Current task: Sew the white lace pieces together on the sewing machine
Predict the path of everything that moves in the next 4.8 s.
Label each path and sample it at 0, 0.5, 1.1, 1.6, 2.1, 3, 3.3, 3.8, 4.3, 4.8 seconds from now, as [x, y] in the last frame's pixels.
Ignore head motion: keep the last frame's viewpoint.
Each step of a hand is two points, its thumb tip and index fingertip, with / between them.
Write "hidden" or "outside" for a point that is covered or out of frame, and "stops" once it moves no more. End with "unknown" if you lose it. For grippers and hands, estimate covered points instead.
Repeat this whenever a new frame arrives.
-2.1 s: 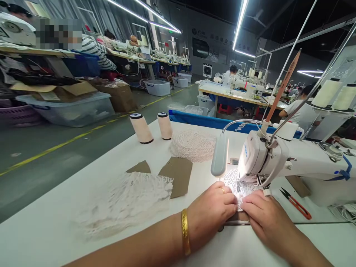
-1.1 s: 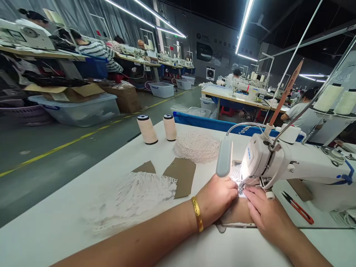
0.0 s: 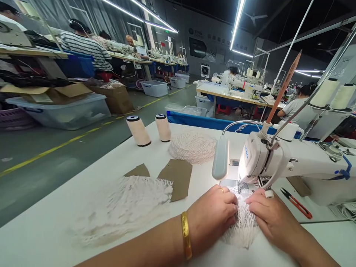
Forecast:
white lace piece: [243, 217] [241, 209] [240, 195] [238, 188] [235, 177] [217, 217] [218, 231] [230, 235] [238, 238] [237, 240]
left hand: [233, 216]/[233, 219] [234, 208]/[236, 210] [236, 223]/[238, 231] [232, 212]/[237, 214] [235, 193]/[235, 199] [216, 199]/[215, 192] [223, 198]/[222, 195] [231, 194]/[229, 204] [236, 203]/[246, 202] [235, 202]/[246, 204]
right hand: [257, 210]/[249, 219] [260, 207]/[247, 208] [254, 218]/[243, 223] [256, 210]/[241, 208] [256, 202]/[241, 188] [231, 241]/[220, 236] outside [242, 228]/[244, 218] [249, 208]/[248, 215] [248, 209]/[248, 218]

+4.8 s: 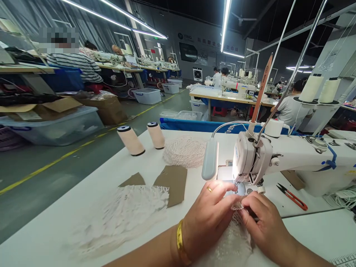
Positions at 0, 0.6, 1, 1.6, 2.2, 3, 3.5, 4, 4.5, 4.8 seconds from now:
white lace piece: [234, 237] [233, 237] [240, 244] [244, 231] [241, 220] [242, 208] [240, 189] [241, 190] [242, 194] [241, 191]
left hand: [230, 202]/[241, 202] [231, 201]/[236, 207] [239, 214]/[243, 222] [234, 207]/[232, 214] [235, 210]/[234, 213] [234, 205]/[238, 204] [233, 202]/[237, 200] [235, 193]/[234, 202] [231, 210]/[235, 218] [232, 208]/[236, 209]
right hand: [244, 207]/[244, 216] [243, 209]/[242, 211] [252, 224]/[249, 229] [242, 198]/[243, 204] [246, 205]/[235, 206] [248, 199]/[238, 196] [248, 195]/[244, 200] [246, 195]/[245, 203] [243, 219]/[242, 222] [245, 211]/[244, 218]

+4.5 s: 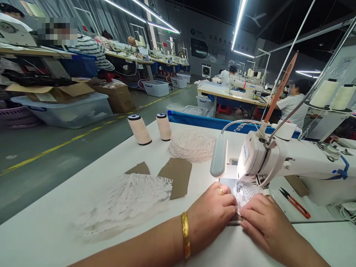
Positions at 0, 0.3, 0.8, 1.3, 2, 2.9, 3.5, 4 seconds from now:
white lace piece: [245, 194] [243, 191] [244, 189] [240, 189] [236, 194] [236, 195] [234, 187] [235, 181]
left hand: [232, 210]/[236, 218] [233, 207]/[237, 209] [233, 202]/[237, 205] [232, 187]/[235, 191] [230, 207]/[227, 215] [233, 201]/[231, 209] [230, 207]/[236, 212] [235, 190]/[231, 198]
right hand: [244, 220]/[243, 223] [246, 212]/[245, 219] [246, 207]/[240, 209] [247, 203]/[239, 196] [246, 206]/[237, 204] [251, 202]/[241, 203] [249, 205]/[238, 203] [248, 202]/[240, 197]

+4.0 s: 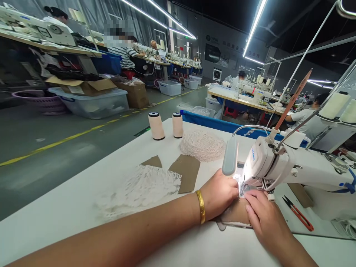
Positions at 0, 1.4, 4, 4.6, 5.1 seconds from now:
white lace piece: [239, 183] [238, 184] [203, 145] stops
white lace piece: [142, 190] [142, 190] [139, 205] [138, 211] [229, 264]
left hand: [238, 192]/[234, 199] [236, 196]/[238, 182] [166, 203]/[156, 200] [166, 198]/[163, 200] [241, 238]/[235, 210]
right hand: [251, 205]/[243, 199] [250, 205]/[241, 199] [251, 215]/[245, 208] [250, 219]/[243, 215] [239, 255]/[228, 246]

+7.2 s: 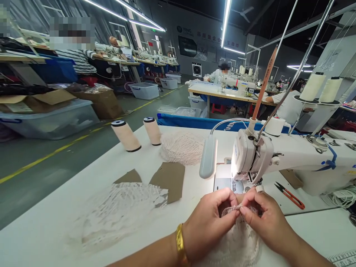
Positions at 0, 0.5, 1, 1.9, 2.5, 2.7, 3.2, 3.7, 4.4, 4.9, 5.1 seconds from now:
white lace piece: [236, 237] [236, 236] [236, 240] outside [239, 224] [238, 222] [236, 220] [236, 217] [234, 207] [237, 195] [237, 195]
left hand: [241, 210]/[235, 212] [239, 206]/[243, 213] [233, 212]/[240, 213] [250, 255]/[245, 262] [234, 206]/[232, 217] [233, 205]/[231, 216] [232, 202]/[230, 210] [231, 200]/[229, 209] [223, 220]/[224, 225] [225, 206]/[225, 206] [229, 208]/[224, 209]
right hand: [241, 208]/[243, 214] [241, 208]/[239, 206] [246, 213]/[241, 218] [245, 233]/[249, 244] [244, 196]/[241, 197] [245, 201]/[236, 198] [246, 197]/[236, 197] [246, 196]/[237, 195] [247, 220]/[239, 225] [247, 191]/[244, 196] [247, 191]/[245, 200]

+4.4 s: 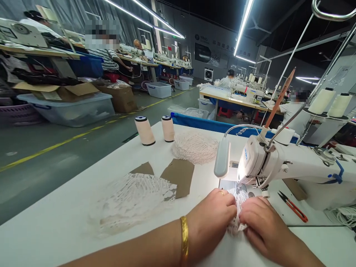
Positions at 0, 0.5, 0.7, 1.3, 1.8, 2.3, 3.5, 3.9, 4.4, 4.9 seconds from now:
white lace piece: [237, 210] [241, 198] [242, 198] [242, 199] [241, 201] [239, 206] [240, 191] [238, 193] [238, 191] [236, 186]
left hand: [226, 222]/[227, 226] [229, 208]/[229, 208] [233, 210]/[228, 210] [235, 206]/[228, 211] [242, 215]/[233, 215] [240, 223]/[233, 237] [244, 198]/[231, 208] [239, 218]/[237, 224] [233, 213]/[233, 221] [226, 215]/[235, 216]
right hand: [249, 225]/[241, 228] [251, 195]/[248, 200] [252, 195]/[249, 205] [253, 197]/[248, 200] [252, 199]/[249, 202] [245, 223]/[247, 233] [249, 197]/[243, 201] [251, 212]/[243, 220] [253, 213]/[242, 217] [253, 212]/[239, 211]

